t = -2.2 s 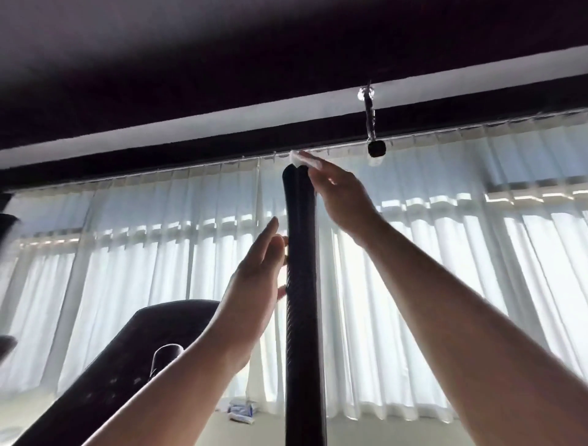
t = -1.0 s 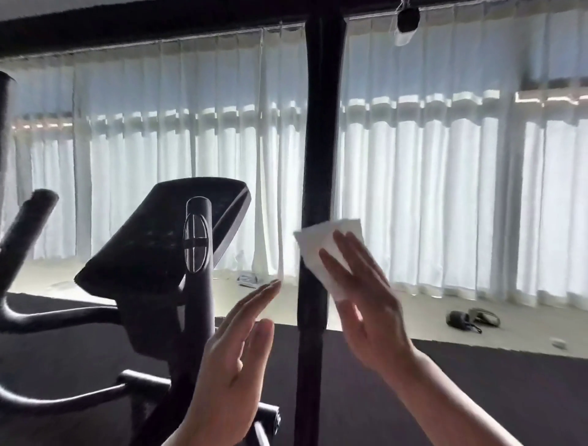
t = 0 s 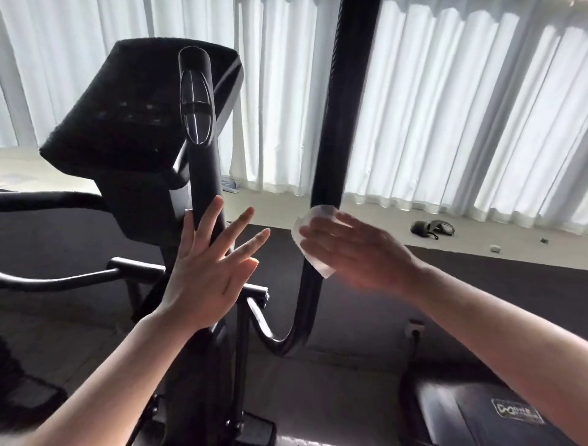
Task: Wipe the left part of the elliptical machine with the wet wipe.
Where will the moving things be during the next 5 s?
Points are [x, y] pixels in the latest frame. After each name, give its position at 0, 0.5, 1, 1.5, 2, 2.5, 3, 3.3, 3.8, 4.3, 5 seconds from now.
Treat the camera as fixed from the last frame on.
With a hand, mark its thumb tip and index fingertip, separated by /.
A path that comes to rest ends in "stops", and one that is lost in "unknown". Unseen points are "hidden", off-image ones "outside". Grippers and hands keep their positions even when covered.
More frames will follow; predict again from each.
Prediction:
white wet wipe: [315, 239] [315, 242] [301, 279] [289, 322] [283, 335] [252, 327] [249, 308] [274, 338] [310, 308] [318, 291] [312, 310]
left hand: [257, 253]/[265, 229] [264, 258]/[260, 229] [267, 268]/[255, 219] [266, 376]/[258, 343] [194, 369]/[202, 341] [180, 336]/[178, 312] [180, 341]/[179, 315] [232, 342]/[244, 325] [296, 305]/[302, 287] [322, 299]/[298, 272] [314, 310]/[293, 288]
right hand: [328, 245]/[307, 232] [323, 250]/[305, 232] [317, 281]/[298, 279] [308, 335]/[288, 326] [280, 348]/[280, 338] [262, 327]/[255, 324] [257, 320]/[253, 301] [298, 371]/[290, 370] [326, 306]/[321, 298] [350, 311]/[349, 292] [347, 318]/[343, 296]

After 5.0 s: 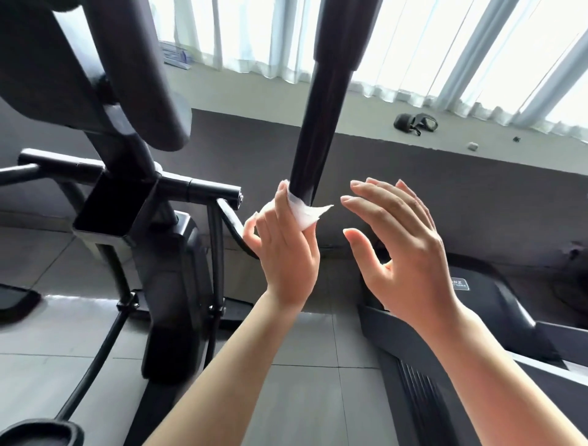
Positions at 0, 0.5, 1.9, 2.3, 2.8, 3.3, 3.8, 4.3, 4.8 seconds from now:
white wet wipe: [304, 211] [256, 246] [244, 241] [247, 236] [263, 255] [329, 114] [304, 210] [329, 141] [306, 100]
left hand: [306, 212]/[280, 185] [251, 249]/[249, 232] [229, 243]/[250, 222] [240, 230]/[254, 242] [254, 237]/[274, 244] [321, 116]/[300, 56] [307, 216]/[281, 178] [324, 176]/[303, 90] [227, 152]/[243, 94]
right hand: [353, 221]/[349, 195] [306, 193]/[290, 171] [289, 219]/[281, 190] [285, 214]/[283, 197] [284, 214]/[280, 197] [408, 153]/[397, 122] [365, 199]/[364, 175] [368, 166]/[362, 132] [305, 126]/[340, 83]

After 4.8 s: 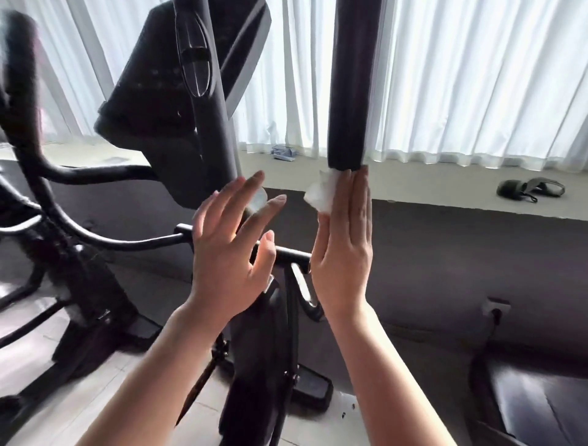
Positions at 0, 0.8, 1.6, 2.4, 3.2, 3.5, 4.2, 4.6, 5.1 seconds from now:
white wet wipe: [326, 191] [328, 280] [330, 317] [346, 267] [177, 27] [208, 138] [218, 92] [242, 204] [323, 364]
left hand: [266, 229]/[277, 192] [237, 229]/[267, 209] [338, 285]/[330, 263] [319, 259]/[325, 241] [111, 121]/[119, 109] [139, 140]/[152, 133] [171, 182]/[197, 166] [198, 214]/[220, 190] [311, 367]/[312, 362]
right hand: [328, 209]/[351, 178] [326, 288]/[344, 265] [347, 309]/[315, 300] [346, 275]/[353, 248] [189, 50]/[192, 63] [202, 169]/[207, 175] [232, 118]/[222, 90] [246, 226]/[244, 199] [331, 353]/[315, 344]

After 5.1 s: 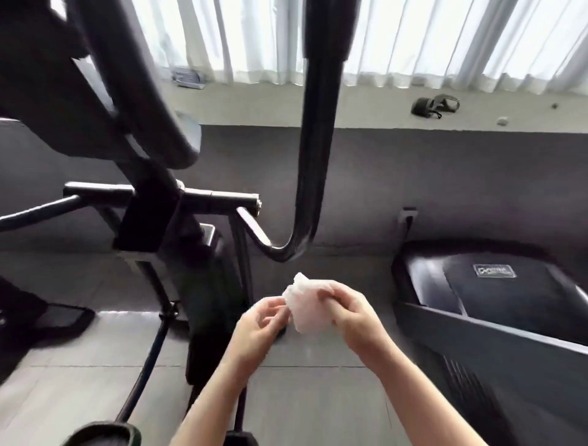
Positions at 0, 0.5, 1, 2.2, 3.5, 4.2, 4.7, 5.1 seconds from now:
white wet wipe: [309, 303] [385, 266] [350, 208] [169, 102] [114, 26] [179, 96] [186, 165] [167, 108]
left hand: [297, 308]/[294, 303] [373, 269]/[372, 271] [347, 205]/[336, 207] [273, 108]/[271, 95] [303, 69]/[291, 14] [305, 120]/[298, 77] [285, 150]/[269, 135] [226, 142]/[197, 125]
right hand: [315, 290]/[299, 287] [400, 248]/[382, 257] [357, 203]/[343, 195] [179, 106]/[164, 105] [162, 118]/[129, 22] [189, 100]/[171, 96] [197, 157]/[192, 171] [175, 102]/[166, 107]

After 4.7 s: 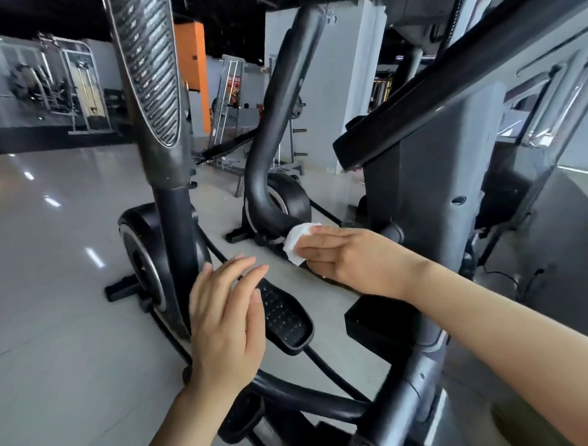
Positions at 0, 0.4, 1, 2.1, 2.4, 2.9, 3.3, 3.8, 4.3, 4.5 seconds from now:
white wet wipe: [300, 243] [413, 253] [359, 230] [193, 238] [196, 212] [185, 202] [190, 199] [175, 220] [171, 230] [172, 247]
left hand: [250, 286]/[260, 261] [318, 270]/[311, 231] [307, 276]/[308, 246] [67, 291]/[105, 277] [100, 299]/[125, 293] [67, 309]/[100, 298] [153, 256]/[153, 216] [126, 257]/[136, 226] [98, 328]/[122, 300] [98, 346]/[124, 317]
right hand: [326, 263]/[318, 264] [446, 268]/[407, 249] [372, 253]/[350, 230] [197, 272]/[185, 225] [205, 238]/[203, 198] [203, 215]/[183, 195] [208, 214]/[185, 190] [162, 251]/[154, 226] [185, 257]/[165, 242] [188, 268]/[169, 263]

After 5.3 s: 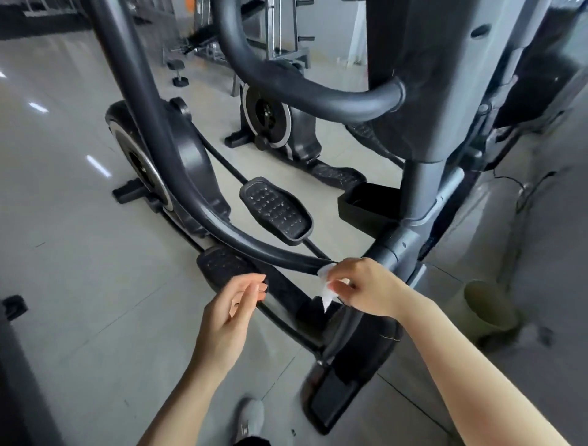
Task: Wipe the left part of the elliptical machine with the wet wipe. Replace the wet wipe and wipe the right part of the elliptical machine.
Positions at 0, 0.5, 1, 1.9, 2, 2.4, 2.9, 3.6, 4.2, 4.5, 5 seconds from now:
white wet wipe: [329, 284] [441, 283] [553, 298] outside outside [532, 149] [489, 102] outside outside outside [460, 26]
left hand: [257, 286]/[268, 279] [390, 296]/[387, 286] [560, 290]/[558, 291] outside outside [526, 146]/[518, 148] [478, 96]/[484, 105] outside outside outside outside
right hand: [333, 281]/[330, 289] [453, 266]/[462, 298] [578, 294]/[563, 296] outside outside [542, 149]/[550, 141] [485, 82]/[487, 89] outside outside outside [460, 37]/[458, 39]

